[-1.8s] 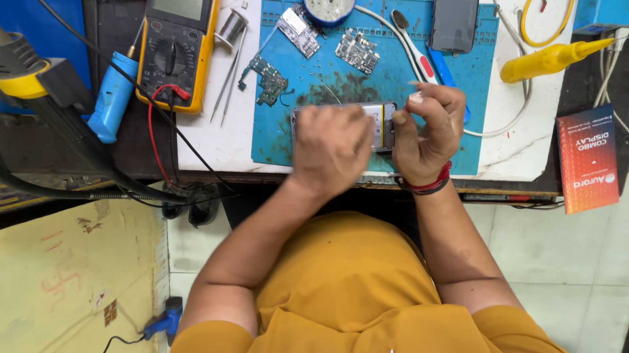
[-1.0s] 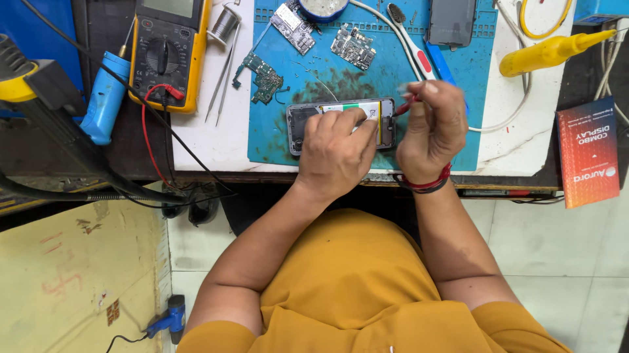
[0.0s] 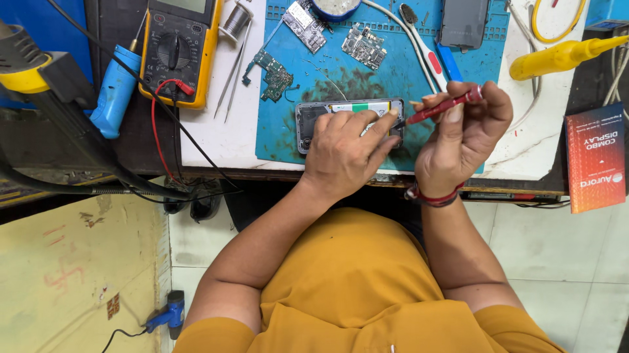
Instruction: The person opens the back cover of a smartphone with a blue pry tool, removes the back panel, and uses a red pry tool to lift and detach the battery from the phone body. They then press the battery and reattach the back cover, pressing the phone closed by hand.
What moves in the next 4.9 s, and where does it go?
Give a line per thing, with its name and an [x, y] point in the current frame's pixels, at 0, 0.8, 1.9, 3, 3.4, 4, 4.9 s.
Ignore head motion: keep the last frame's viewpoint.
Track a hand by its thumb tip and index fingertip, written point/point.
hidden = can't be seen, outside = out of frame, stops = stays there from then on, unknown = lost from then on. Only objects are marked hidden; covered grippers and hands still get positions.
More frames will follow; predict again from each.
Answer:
red precision screwdriver: [442, 106] [431, 120] [420, 110] [423, 107] [442, 112] [446, 131] [422, 151]
left hand: [391, 142]/[390, 120] [388, 138]/[384, 130] [387, 138]/[383, 129] [387, 138]/[384, 128] [389, 141]/[390, 123] [393, 150]/[394, 136] [376, 131]/[380, 114]
right hand: [454, 109]/[483, 91] [435, 122]/[460, 112] [429, 111]/[434, 98] [427, 113]/[437, 93] [449, 113]/[479, 98] [458, 134]/[489, 124] [412, 149]/[439, 154]

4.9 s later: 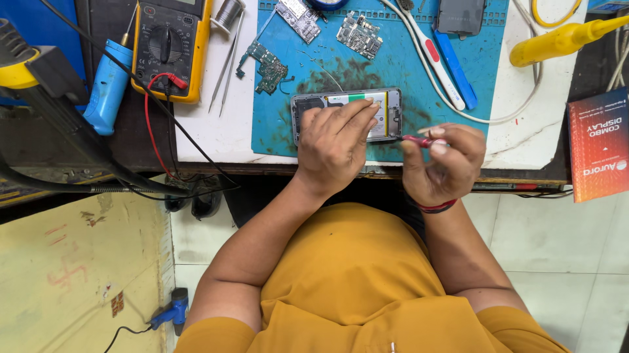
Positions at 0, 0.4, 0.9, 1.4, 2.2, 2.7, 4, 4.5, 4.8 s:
smartphone with exposed battery: [347, 117] [347, 116] [346, 117] [347, 116] [346, 117] [347, 117] [346, 117] [336, 105] [336, 106]
red precision screwdriver: [421, 141] [417, 134] [424, 127] [423, 125] [447, 120] [430, 128] [408, 132] [398, 106] [399, 107]
left hand: [373, 123]/[377, 105] [382, 131]/[381, 117] [383, 129]/[380, 120] [382, 130]/[380, 121] [390, 142]/[391, 125] [381, 130]/[378, 117] [379, 147]/[378, 102] [370, 132]/[362, 93] [374, 130]/[368, 107]
right hand: [410, 140]/[437, 144] [419, 135]/[434, 129] [436, 127]/[444, 115] [433, 130]/[446, 113] [460, 124]/[501, 108] [433, 131]/[463, 123] [411, 137]/[422, 129] [402, 110]/[408, 98] [409, 111]/[413, 99]

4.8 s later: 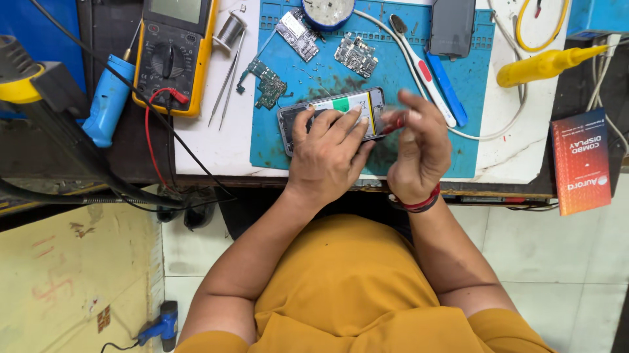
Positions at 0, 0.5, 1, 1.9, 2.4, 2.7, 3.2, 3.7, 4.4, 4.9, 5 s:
red precision screwdriver: [394, 124] [398, 122] [417, 119] [388, 100] [394, 94] [390, 94] [402, 93] [398, 100] [394, 91] [385, 86] [384, 89]
left hand: [370, 144]/[364, 122] [369, 144]/[365, 123] [370, 147]/[369, 131] stops
right hand: [403, 128]/[407, 117] [405, 126]/[415, 108] [433, 117]/[460, 99] [378, 103]/[392, 99] [391, 91]/[409, 82] [394, 87]/[404, 73] [401, 85]/[425, 72] [389, 96]/[415, 91] [388, 87]/[405, 66] [391, 79]/[392, 63] [394, 80]/[396, 63]

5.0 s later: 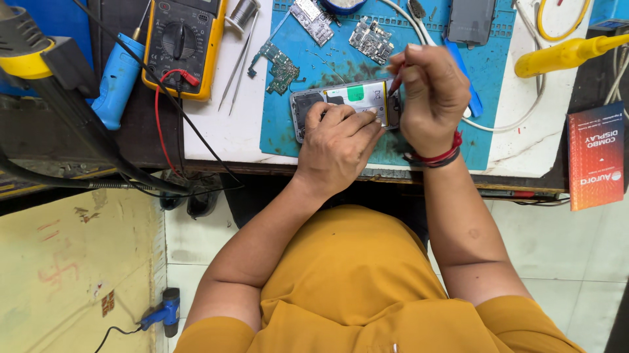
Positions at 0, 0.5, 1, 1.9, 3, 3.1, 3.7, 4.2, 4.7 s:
red precision screwdriver: [399, 76] [401, 82] [403, 80] [404, 77] [436, 92] [425, 104] [428, 99] [426, 100] [414, 100]
right hand: [409, 68]/[413, 49] [405, 76]/[415, 60] [414, 72]/[421, 49] [408, 76]/[420, 50] [447, 94]/[476, 74] [441, 103]/[469, 84] [442, 103]/[466, 87] [435, 101]/[460, 86] [418, 101]/[430, 85]

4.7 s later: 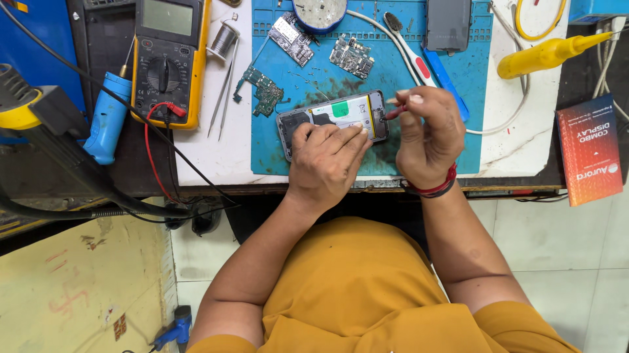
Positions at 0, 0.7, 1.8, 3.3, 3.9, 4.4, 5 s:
red precision screwdriver: [399, 111] [402, 107] [387, 112] [388, 93] [373, 100] [349, 39] [452, 107]
left hand: [367, 144]/[364, 132] [366, 146]/[364, 131] [369, 144]/[366, 132] [370, 143]/[365, 130] [370, 143]/[367, 131] [362, 132]/[360, 121] [313, 135]/[286, 86]
right hand: [403, 110]/[413, 96] [394, 120]/[405, 80] [387, 129]/[390, 104] [386, 113]/[386, 93] [378, 113]/[380, 94] [337, 66]/[342, 43] [436, 115]/[441, 101]

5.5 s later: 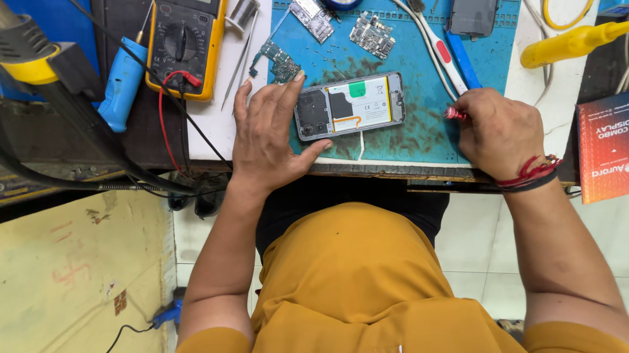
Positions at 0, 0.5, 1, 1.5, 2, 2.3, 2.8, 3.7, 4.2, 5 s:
smartphone with exposed battery: [349, 106] [349, 106] [349, 106] [351, 109] [355, 109] [355, 110] [363, 120] [367, 127] [367, 124] [377, 118]
red precision screwdriver: [458, 115] [460, 112] [355, 28] [464, 3] stops
left hand: [331, 145]/[298, 75] [333, 144]/[300, 73] [328, 139]/[297, 72] [326, 142]/[304, 101] [333, 144]/[265, 80] [334, 149]/[271, 93] [338, 142]/[345, 120] [329, 149]/[349, 130] [326, 148]/[349, 131] [342, 144]/[358, 126]
right hand: [467, 111]/[464, 107] [467, 111]/[462, 100] [353, 36]/[349, 25] [380, 115]/[384, 69] [390, 113]/[392, 96] [390, 114]/[400, 84] [393, 108]/[427, 90] [406, 119]/[430, 114] [405, 115]/[427, 112] [388, 128]/[388, 126]

